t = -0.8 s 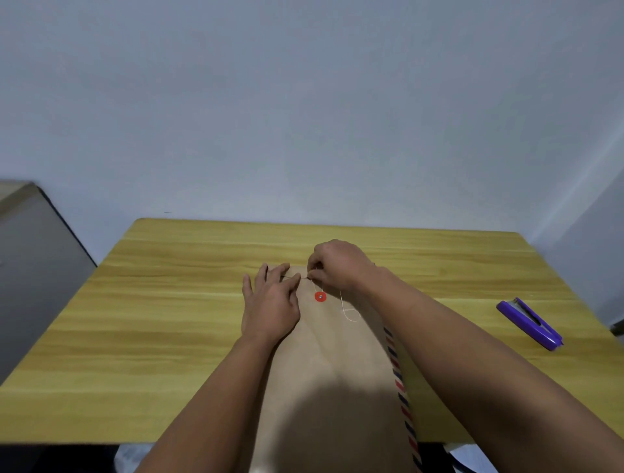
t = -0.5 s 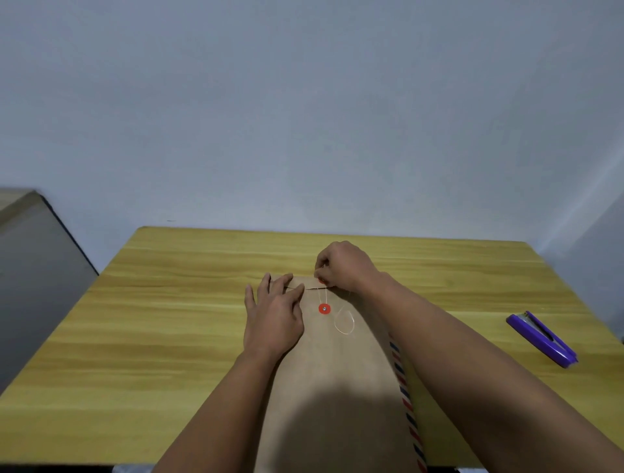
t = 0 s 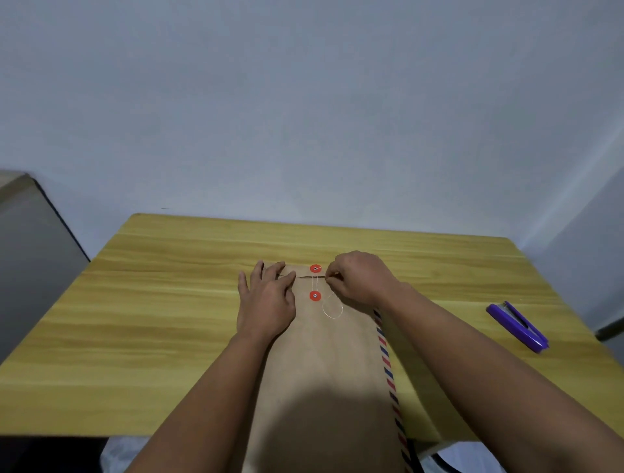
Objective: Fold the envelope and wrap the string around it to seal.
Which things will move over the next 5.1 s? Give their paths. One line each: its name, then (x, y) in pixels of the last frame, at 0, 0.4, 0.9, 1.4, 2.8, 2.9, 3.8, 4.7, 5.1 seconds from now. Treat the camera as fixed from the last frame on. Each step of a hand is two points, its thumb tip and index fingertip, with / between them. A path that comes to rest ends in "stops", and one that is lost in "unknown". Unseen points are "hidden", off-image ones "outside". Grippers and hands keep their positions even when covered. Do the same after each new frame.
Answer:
right hand: (331, 274)/(329, 279) (331, 317)/(341, 322) (295, 295)/(298, 300) (331, 314)/(336, 319) (336, 321)/(334, 323) (332, 318)/(329, 320) (303, 293)/(299, 297) (320, 264)/(324, 267) (337, 279)/(339, 291)

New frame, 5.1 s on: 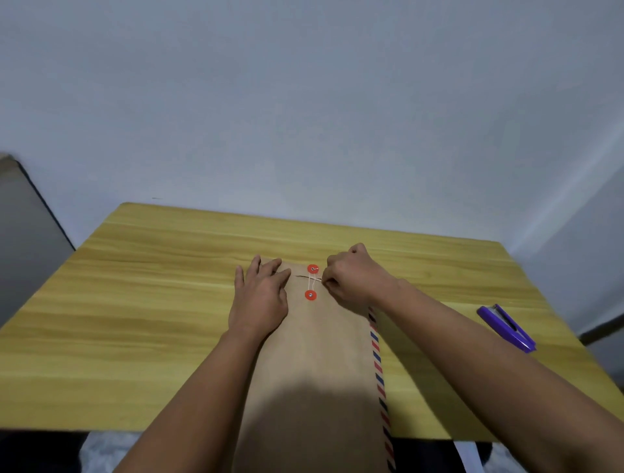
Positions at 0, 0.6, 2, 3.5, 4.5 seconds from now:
brown envelope with striped border: (310, 359) (310, 359) (310, 359) (362, 248) (331, 296)
left hand: (277, 287)/(287, 271) (277, 287)/(287, 271) (278, 288)/(286, 272) (319, 140)/(321, 134) (306, 273)/(293, 261)
right hand: (331, 277)/(332, 289) (321, 306)/(323, 316) (328, 271)/(334, 272) (420, 195)/(415, 199) (353, 270)/(373, 258)

